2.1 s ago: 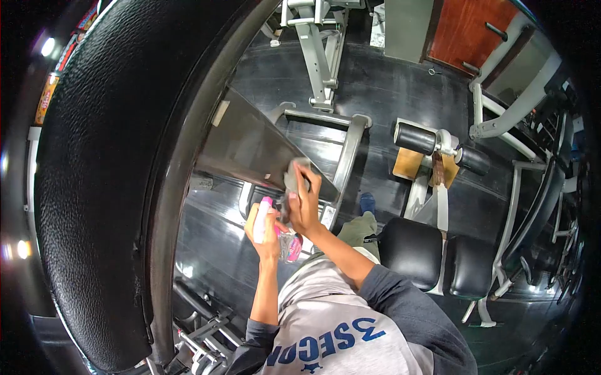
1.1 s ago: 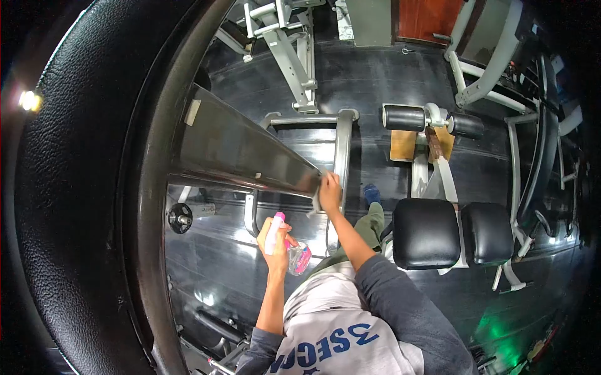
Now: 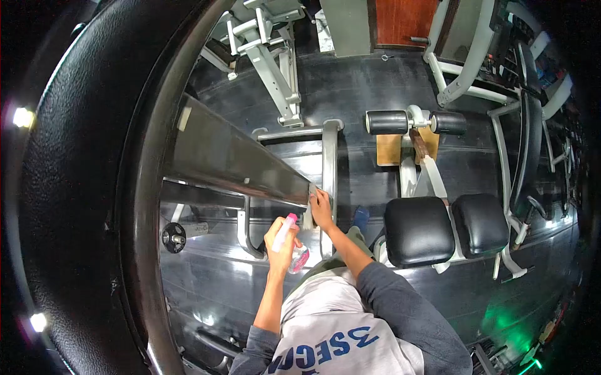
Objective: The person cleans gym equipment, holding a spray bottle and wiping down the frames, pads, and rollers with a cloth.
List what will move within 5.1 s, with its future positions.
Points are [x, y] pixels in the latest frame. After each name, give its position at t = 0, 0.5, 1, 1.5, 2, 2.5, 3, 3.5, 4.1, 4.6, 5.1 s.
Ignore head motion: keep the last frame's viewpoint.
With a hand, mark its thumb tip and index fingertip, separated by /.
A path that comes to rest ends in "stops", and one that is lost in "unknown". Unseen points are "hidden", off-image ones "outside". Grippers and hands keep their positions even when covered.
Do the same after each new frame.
clear spray bottle with pink nozzle: [295, 249] [333, 219] [379, 214] [396, 232] [398, 231] [387, 243] [385, 239] [399, 246] [418, 244] [406, 236] [404, 234]
gray cleaning cloth: [312, 202] [379, 192] [441, 228] [441, 244] [440, 239] [438, 236] [437, 201] [451, 218] [450, 218] [433, 194] [422, 198]
left hand: [292, 227]/[294, 230] [350, 198]/[345, 202] [408, 201]/[398, 207] [427, 214]/[418, 222] [428, 201]/[419, 211] [410, 210]/[408, 221] [409, 206]/[408, 219] [406, 206]/[408, 217] [411, 206]/[414, 213] [403, 199]/[407, 209] [404, 200]/[410, 211]
right hand: [311, 195]/[310, 185] [390, 177]/[374, 176] [457, 220]/[448, 215] [453, 237]/[451, 230] [450, 229]/[449, 226] [443, 227]/[444, 225] [437, 203]/[439, 199] [451, 216]/[453, 217] [451, 217]/[451, 221] [434, 192]/[434, 191] [427, 200]/[423, 196]

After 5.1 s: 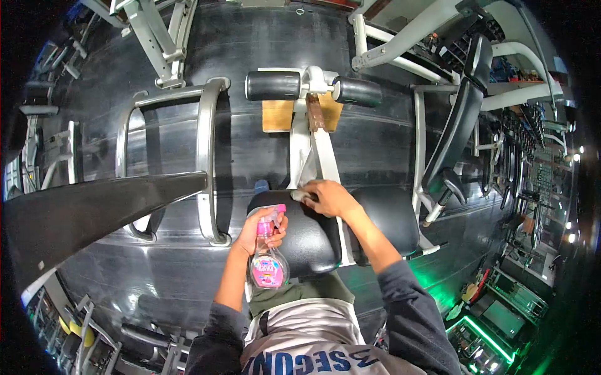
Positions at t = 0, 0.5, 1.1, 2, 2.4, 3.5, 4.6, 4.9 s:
clear spray bottle with pink nozzle: [268, 254] [266, 259] [239, 269] [222, 254] [213, 258] [221, 266] [235, 297] [234, 308]
gray cleaning cloth: [300, 195] [292, 204] [274, 207] [265, 184] [254, 188] [251, 216] [254, 219] [261, 235]
left hand: [270, 205]/[277, 222] [274, 210]/[277, 219] [251, 230]/[252, 234] [240, 234]/[235, 236] [225, 239]/[223, 240] [233, 244]/[228, 247] [242, 266]/[242, 273] [237, 285]/[238, 286]
right hand: [306, 200]/[303, 192] [300, 210]/[294, 200] [278, 212]/[273, 204] [266, 189]/[273, 184] [252, 193]/[260, 186] [255, 225]/[248, 220] [255, 223]/[253, 212] [270, 241]/[259, 236]

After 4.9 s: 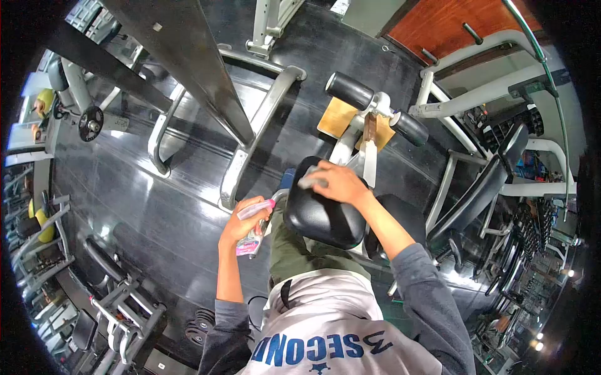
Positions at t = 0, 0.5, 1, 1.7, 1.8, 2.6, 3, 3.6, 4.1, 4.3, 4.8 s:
clear spray bottle with pink nozzle: [252, 234] [267, 246] [293, 246] [303, 245] [303, 245] [303, 244] [303, 244] [314, 253] [304, 256] [295, 252] [287, 255]
gray cleaning cloth: [312, 180] [332, 179] [336, 205] [370, 201] [359, 222] [360, 213] [362, 244] [374, 243] [356, 241] [360, 215] [334, 214]
left hand: [270, 211]/[267, 215] [288, 217]/[287, 221] [316, 213]/[313, 219] [329, 213]/[327, 218] [329, 213]/[326, 218] [325, 210]/[320, 220] [328, 211]/[324, 216] [348, 232]/[335, 237] [331, 231]/[323, 236] [315, 223]/[311, 228] [298, 224]/[299, 226]
right hand: [316, 189]/[308, 181] [333, 184]/[328, 173] [339, 214]/[333, 203] [370, 206]/[368, 196] [364, 226]/[361, 215] [365, 202]/[363, 205] [365, 233]/[363, 235] [378, 242]/[378, 237] [357, 248]/[359, 237] [359, 224]/[362, 215] [335, 225]/[334, 215]

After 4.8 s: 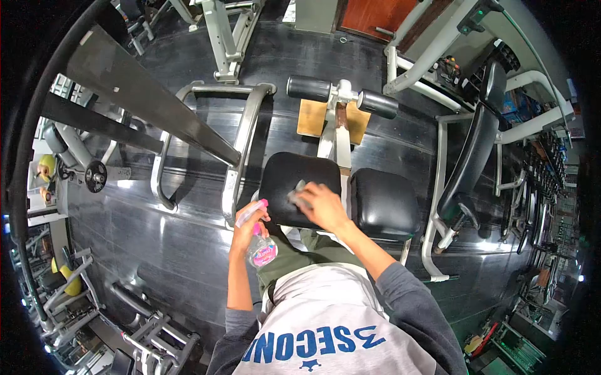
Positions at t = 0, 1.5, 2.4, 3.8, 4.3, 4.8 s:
clear spray bottle with pink nozzle: [260, 240] [247, 260] [241, 268] [283, 244] [326, 234] [342, 214]
gray cleaning cloth: [299, 195] [256, 190] [258, 217] [354, 221] [397, 229] [394, 206]
left hand: [262, 209]/[266, 212] [244, 223]/[250, 228] [240, 241]/[244, 241] [307, 219]/[301, 226] [362, 201]/[351, 211] [370, 175]/[362, 183]
right hand: [302, 205]/[298, 196] [253, 194]/[256, 187] [272, 223]/[267, 222] [356, 230]/[353, 220] [394, 227]/[397, 218] [391, 204]/[396, 196]

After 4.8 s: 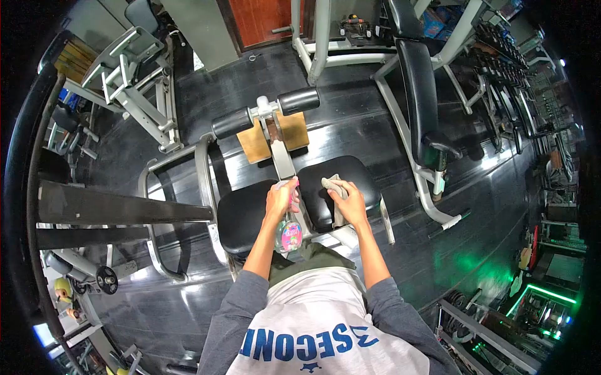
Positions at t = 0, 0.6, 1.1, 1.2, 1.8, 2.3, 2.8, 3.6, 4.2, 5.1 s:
clear spray bottle with pink nozzle: [290, 224] [286, 217] [284, 212] [284, 212] [282, 211] [280, 209] [283, 211] [287, 215] [284, 215] [317, 204]
gray cleaning cloth: [335, 192] [331, 178] [306, 177] [310, 168] [294, 173] [312, 166] [306, 169] [316, 178] [332, 156] [338, 155]
left hand: [295, 178]/[296, 187] [287, 173]/[292, 183] [281, 173]/[287, 182] [280, 173]/[286, 182] [278, 172]/[285, 183] [278, 172]/[285, 181] [279, 173]/[286, 182] [283, 177]/[288, 186] [286, 176]/[291, 186] [317, 164]/[321, 175]
right hand: [331, 192]/[333, 182] [328, 176]/[328, 167] [311, 182]/[304, 177] [314, 173]/[308, 168] [294, 177]/[295, 173] [308, 165]/[312, 163] [310, 173]/[308, 168] [319, 183]/[314, 178] [329, 160]/[331, 156] [335, 156]/[341, 155]

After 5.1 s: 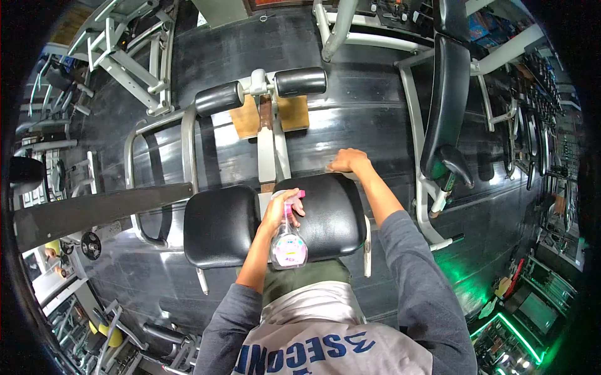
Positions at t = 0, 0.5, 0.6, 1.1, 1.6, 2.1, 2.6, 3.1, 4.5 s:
clear spray bottle with pink nozzle: [288, 237] [288, 237] [288, 237] [295, 233] [293, 233] [295, 231] [297, 230] [297, 229] [300, 257]
gray cleaning cloth: [332, 166] [343, 175] [339, 175] [360, 195] [332, 169] [358, 181] [341, 168] [326, 167] [366, 208]
left hand: [297, 188]/[301, 199] [296, 187]/[300, 201] [297, 187]/[301, 202] [305, 182]/[307, 193] [305, 185]/[307, 200] [308, 187]/[311, 195] [310, 181]/[312, 193] [309, 180]/[311, 198] [324, 208]/[322, 222]
right hand: [327, 168]/[335, 165] [344, 181]/[341, 173] [340, 180]/[338, 173] [360, 203]/[355, 193] [329, 171]/[332, 166] [357, 186]/[356, 177] [340, 167]/[343, 166] [323, 172]/[323, 171] [362, 212]/[363, 202]

